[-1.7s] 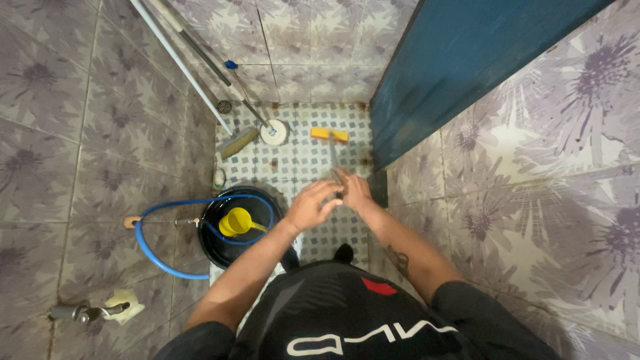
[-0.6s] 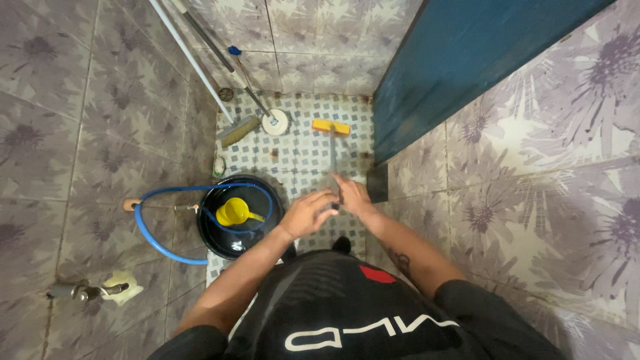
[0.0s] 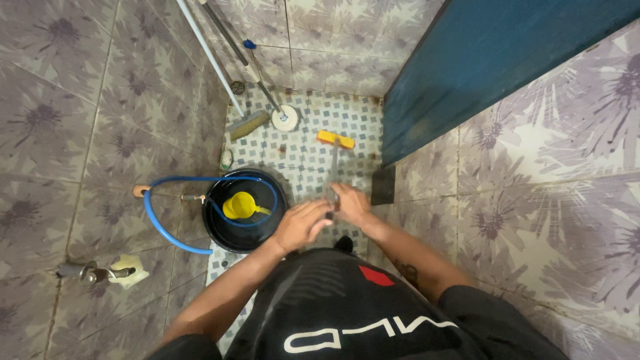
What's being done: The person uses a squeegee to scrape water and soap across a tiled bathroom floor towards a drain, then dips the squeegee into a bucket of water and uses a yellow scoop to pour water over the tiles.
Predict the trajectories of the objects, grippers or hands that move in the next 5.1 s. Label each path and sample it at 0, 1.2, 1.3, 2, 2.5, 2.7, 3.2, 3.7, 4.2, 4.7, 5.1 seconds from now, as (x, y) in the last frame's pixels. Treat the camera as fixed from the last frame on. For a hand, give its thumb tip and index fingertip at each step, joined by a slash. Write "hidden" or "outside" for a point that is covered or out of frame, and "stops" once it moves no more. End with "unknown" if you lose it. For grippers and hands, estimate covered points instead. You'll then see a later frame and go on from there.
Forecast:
yellow floor squeegee brush with long grey handle: (336, 142) (320, 139) (318, 149) (327, 134) (343, 105) (349, 95) (354, 108) (343, 140) (343, 146) (355, 123) (358, 111)
left hand: (328, 224)/(329, 207) (324, 225)/(324, 210) (323, 233)/(323, 218) (331, 215)/(332, 200) (340, 189)/(340, 177) (347, 177)/(342, 169) (349, 193)/(343, 184) (334, 233)/(335, 218) (339, 238)/(340, 225) (359, 214)/(357, 205) (367, 190)/(364, 181)
right hand: (329, 206)/(330, 183) (327, 205)/(327, 185) (325, 208)/(325, 192) (334, 193)/(331, 182) (341, 171)/(339, 157) (340, 159)/(344, 145) (345, 177)/(347, 160) (332, 210)/(337, 191) (336, 214)/(340, 194) (352, 195)/(353, 176) (359, 178)/(356, 155)

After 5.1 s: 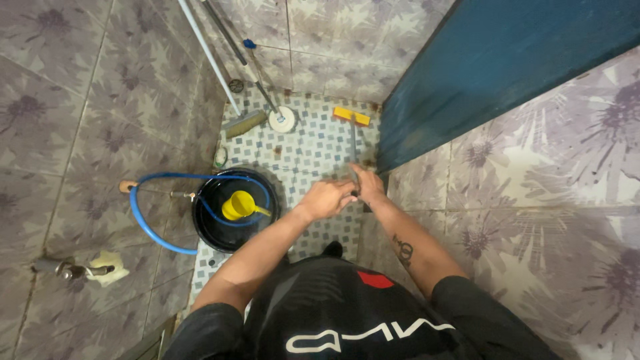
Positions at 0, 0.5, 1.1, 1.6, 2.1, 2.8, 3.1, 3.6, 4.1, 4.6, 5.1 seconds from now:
yellow floor squeegee brush with long grey handle: (352, 119) (333, 135) (287, 153) (305, 162) (334, 204) (294, 327) (295, 353) outside outside outside outside
left hand: (354, 200)/(353, 191) (337, 229)/(342, 215) (314, 243)/(318, 229) (297, 257)/(305, 244) (306, 312)/(317, 302) outside outside outside outside outside outside
right hand: (350, 186)/(349, 163) (336, 204)/(336, 185) (306, 218)/(306, 198) (300, 228)/(307, 209) (311, 269)/(320, 253) outside/(260, 352) outside outside outside outside outside

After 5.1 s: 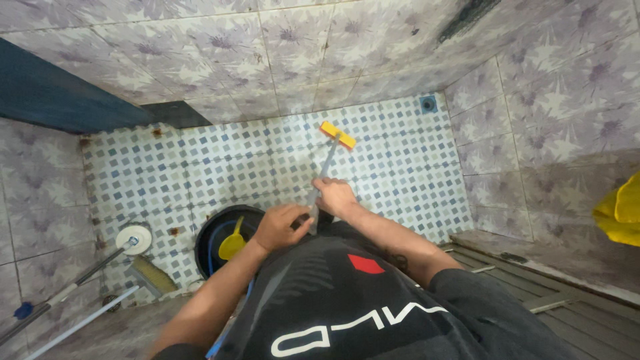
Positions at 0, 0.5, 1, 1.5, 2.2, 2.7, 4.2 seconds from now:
yellow floor squeegee brush with long grey handle: (338, 137) (346, 127) (337, 132) (323, 142) (315, 142) (297, 151) (268, 154)
left hand: (311, 222)/(309, 211) (319, 207)/(317, 199) (319, 220)/(315, 212) (305, 223)/(300, 218) (303, 229)/(297, 223) (297, 229)/(290, 223) (270, 246)/(263, 242)
right hand: (320, 199)/(317, 185) (327, 183)/(324, 170) (323, 195)/(320, 181) (311, 201)/(308, 189) (303, 200)/(304, 186) (296, 202)/(295, 190) (273, 210)/(275, 205)

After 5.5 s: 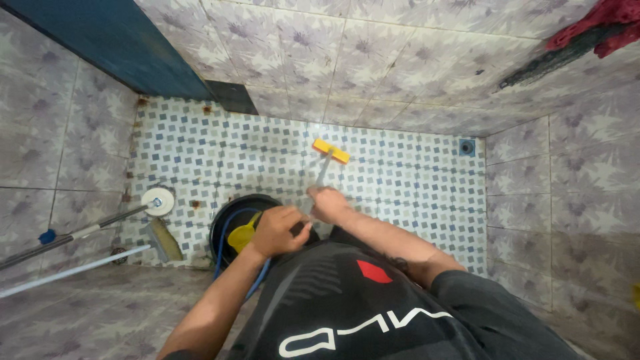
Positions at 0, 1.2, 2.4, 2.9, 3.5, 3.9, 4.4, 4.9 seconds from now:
yellow floor squeegee brush with long grey handle: (331, 153) (367, 163) (455, 143) (475, 136) (467, 142) (468, 146) (449, 156) (475, 193)
left hand: (308, 226)/(303, 222) (323, 219)/(318, 215) (408, 153)/(410, 149) (427, 154)/(428, 148) (405, 137)/(411, 133) (406, 140)/(410, 136) (387, 132)/(393, 131) (402, 170)/(409, 168)
right hand: (316, 207)/(313, 196) (331, 207)/(334, 198) (396, 165)/(398, 160) (414, 166)/(419, 156) (397, 162)/(404, 155) (400, 165)/(408, 157) (379, 168)/(389, 163) (399, 194)/(407, 189)

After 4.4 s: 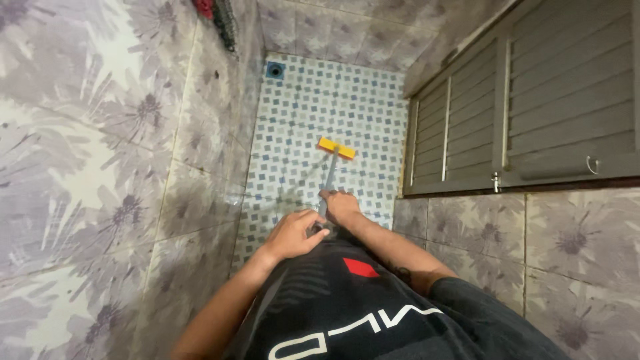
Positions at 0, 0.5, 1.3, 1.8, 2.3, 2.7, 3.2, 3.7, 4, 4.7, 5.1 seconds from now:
yellow floor squeegee brush with long grey handle: (336, 150) (368, 123) (414, 72) (417, 77) (399, 103) (382, 117) (393, 106) (422, 80) (432, 72) (407, 89) (379, 109)
left hand: (326, 233)/(323, 224) (356, 209)/(353, 200) (414, 143)/(410, 135) (418, 150)/(414, 142) (378, 170)/(377, 162) (353, 184)/(351, 175) (369, 174)/(368, 165) (404, 151)/(401, 144) (415, 143)/(413, 136) (366, 152)/(365, 146) (333, 164)/(333, 157)
right hand: (331, 208)/(324, 196) (353, 185)/(347, 175) (399, 136)/(391, 125) (400, 144)/(394, 132) (371, 162)/(368, 152) (345, 169)/(351, 163) (358, 160)/(362, 153) (390, 142)/(388, 130) (400, 136)/(398, 125) (366, 146)/(366, 136) (336, 154)/(342, 151)

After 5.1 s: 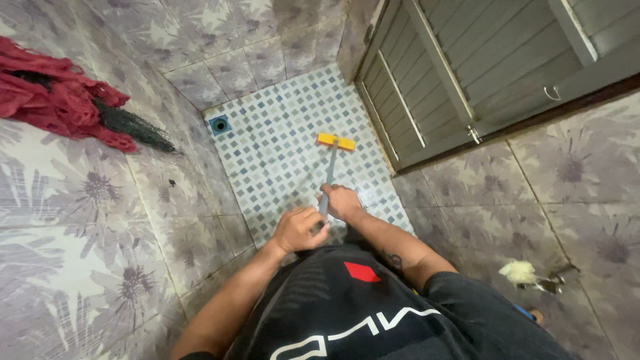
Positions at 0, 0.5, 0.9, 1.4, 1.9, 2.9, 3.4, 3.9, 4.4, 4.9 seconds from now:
yellow floor squeegee brush with long grey handle: (336, 143) (339, 138) (356, 122) (360, 105) (353, 123) (341, 100) (341, 113) (326, 133) (318, 113) (317, 108)
left hand: (326, 226)/(322, 222) (334, 224)/(331, 218) (369, 205)/(363, 199) (378, 197)/(371, 190) (359, 199)/(355, 197) (365, 180)/(359, 172) (364, 189)/(361, 184) (355, 206)/(350, 202) (355, 197)/(349, 192) (349, 182)/(342, 177)
right hand: (320, 198)/(323, 190) (325, 193)/(329, 187) (347, 179)/(348, 172) (354, 174)/(354, 160) (339, 181)/(343, 169) (343, 164)/(341, 149) (343, 174)/(339, 160) (335, 192)/(330, 181) (334, 178)/(328, 165) (336, 173)/(326, 152)

